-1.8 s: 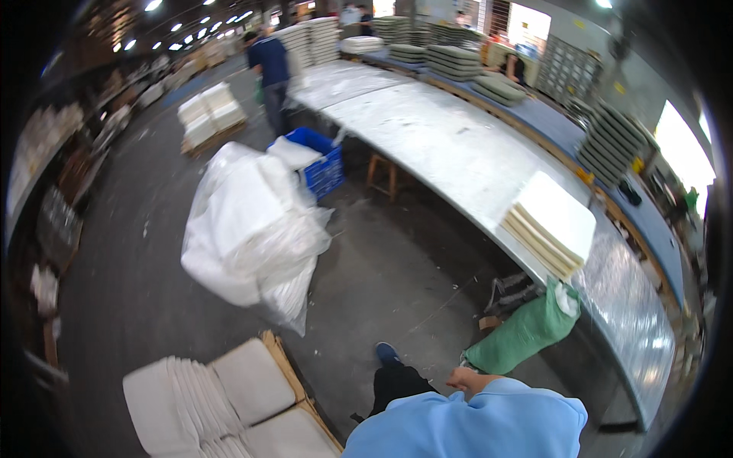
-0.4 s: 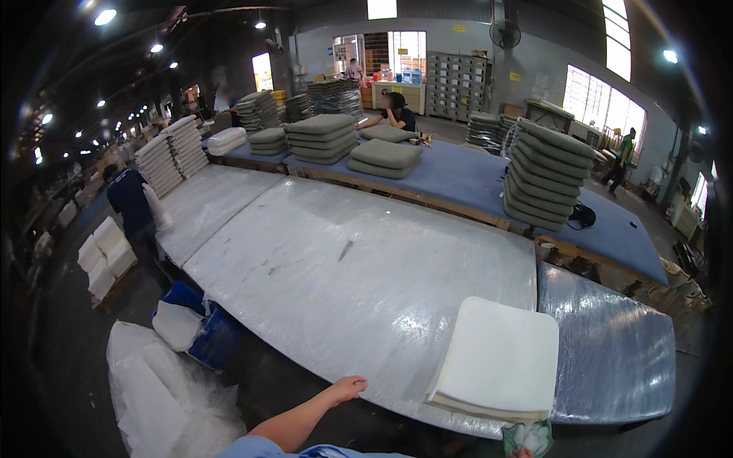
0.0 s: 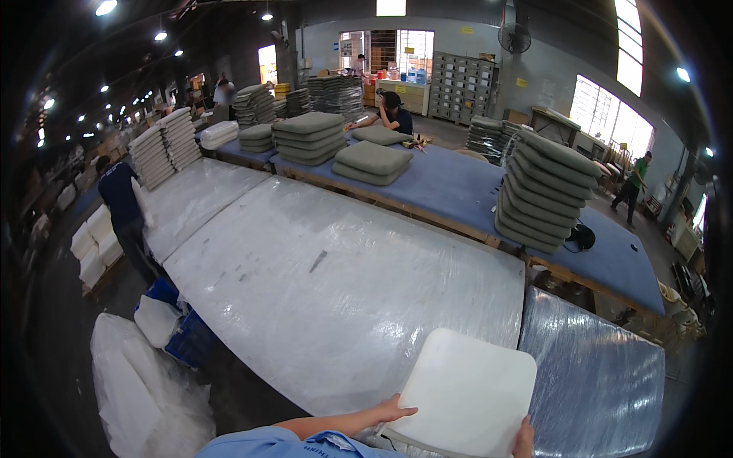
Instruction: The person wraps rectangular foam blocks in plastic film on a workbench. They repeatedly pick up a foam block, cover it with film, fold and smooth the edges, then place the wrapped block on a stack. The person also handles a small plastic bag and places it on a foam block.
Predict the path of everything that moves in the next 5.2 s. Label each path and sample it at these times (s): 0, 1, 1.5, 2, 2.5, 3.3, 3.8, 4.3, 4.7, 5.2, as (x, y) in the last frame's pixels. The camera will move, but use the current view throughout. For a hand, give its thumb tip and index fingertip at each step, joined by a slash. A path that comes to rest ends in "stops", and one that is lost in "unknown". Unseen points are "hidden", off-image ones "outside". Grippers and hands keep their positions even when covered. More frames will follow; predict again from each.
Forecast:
white foam cushion block: (467, 395) (444, 376) (333, 337) (323, 350) stops
thin white wad of fiber: hidden hidden hidden hidden hidden outside outside (499, 441) (501, 410) (493, 403)
left hand: (424, 407)/(410, 395) (369, 374)/(374, 373) (272, 316)/(278, 313) (280, 335)/(283, 332) (328, 365)/(331, 362) (336, 420)/(336, 413) outside/(484, 454) (512, 420)/(509, 425) (505, 380)/(504, 385) (494, 381)/(499, 385)
right hand: (528, 413)/(520, 415) (502, 413)/(512, 408) (372, 382)/(382, 383) (349, 457)/outside outside outside outside outside/(500, 456) (496, 457)/(500, 449) (484, 431)/(496, 418)

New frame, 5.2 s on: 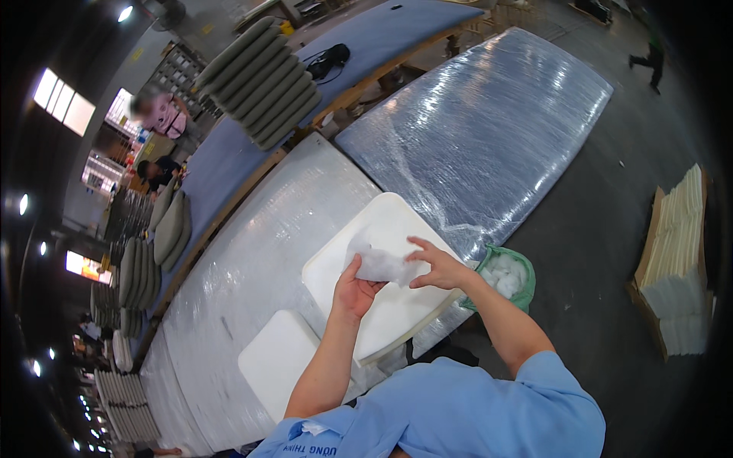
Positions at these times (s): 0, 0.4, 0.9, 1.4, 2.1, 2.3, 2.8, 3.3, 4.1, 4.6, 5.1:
thin white wad of fiber: (384, 263) (347, 309) (308, 363) (282, 379) (269, 376) (275, 373) (266, 373) (269, 385) (268, 397) stops
left hand: (354, 256)/(368, 247) (298, 310)/(302, 300) (288, 362)/(298, 355) (265, 372)/(278, 370) (266, 376)/(276, 369) (273, 376)/(284, 370) (261, 373)/(269, 368) (268, 388)/(269, 379) (258, 391)/(261, 385) (265, 397)/(268, 392) (258, 393)/(267, 397)
right hand: (411, 286)/(408, 263) (386, 305)/(386, 307) (331, 325)/(330, 327) (288, 370)/(298, 374) (274, 388)/(281, 386) (276, 387)/(285, 385) (281, 370)/(288, 368) (263, 378)/(269, 373) (262, 387)/(258, 375) (261, 391)/(267, 388) (256, 388)/(258, 385)

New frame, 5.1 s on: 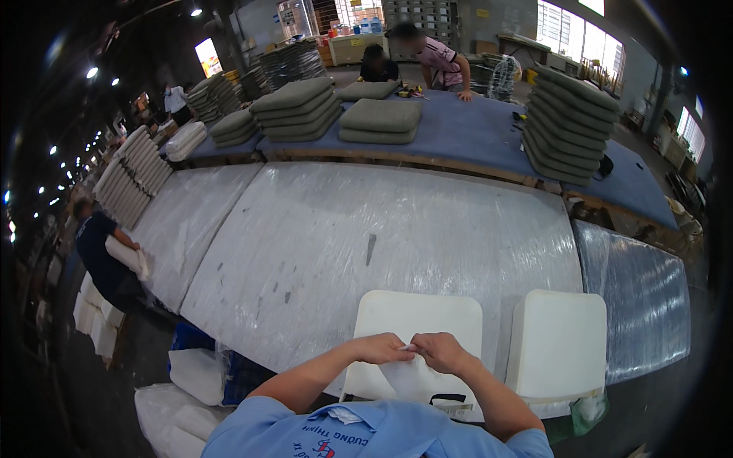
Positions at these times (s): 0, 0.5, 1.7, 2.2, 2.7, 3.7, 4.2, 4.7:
thin white wad of fiber: (403, 369) (401, 373) (399, 332) (392, 352) (386, 364) (385, 363) (387, 316) (388, 323)
left hand: (411, 356)/(403, 365) (410, 358)/(402, 369) (376, 312)/(396, 313) (401, 357)/(400, 354) (401, 360)/(399, 364) (386, 358)/(390, 356) (348, 294)/(352, 292) (380, 318)/(382, 306)
right hand: (415, 350)/(416, 348) (422, 352)/(421, 350) (420, 321)/(417, 334) (400, 342)/(405, 345) (396, 345)/(404, 350) (394, 368)/(397, 371) (384, 321)/(387, 326) (384, 317)/(387, 323)

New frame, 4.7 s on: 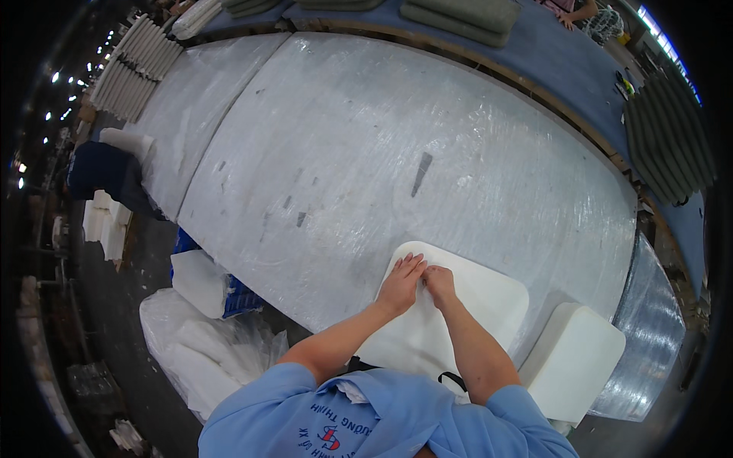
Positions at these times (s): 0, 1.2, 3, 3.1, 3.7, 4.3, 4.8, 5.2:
thin white wad of fiber: (423, 282) (454, 334) (508, 407) (503, 411) hidden hidden (471, 401) (460, 404)
left hand: (415, 276)/(422, 261) (446, 336)/(443, 335) (445, 277)/(438, 246) (442, 276)/(436, 245) (429, 267)/(425, 240) (426, 267)/(424, 237) (475, 392)/(480, 379) (466, 404)/(469, 395)
right hand: (419, 268)/(421, 277) (481, 320)/(478, 307) (502, 406)/(508, 395) (498, 411)/(504, 401) (474, 436)/(475, 431) (466, 437)/(459, 436) (467, 407)/(488, 392) (457, 404)/(488, 382)

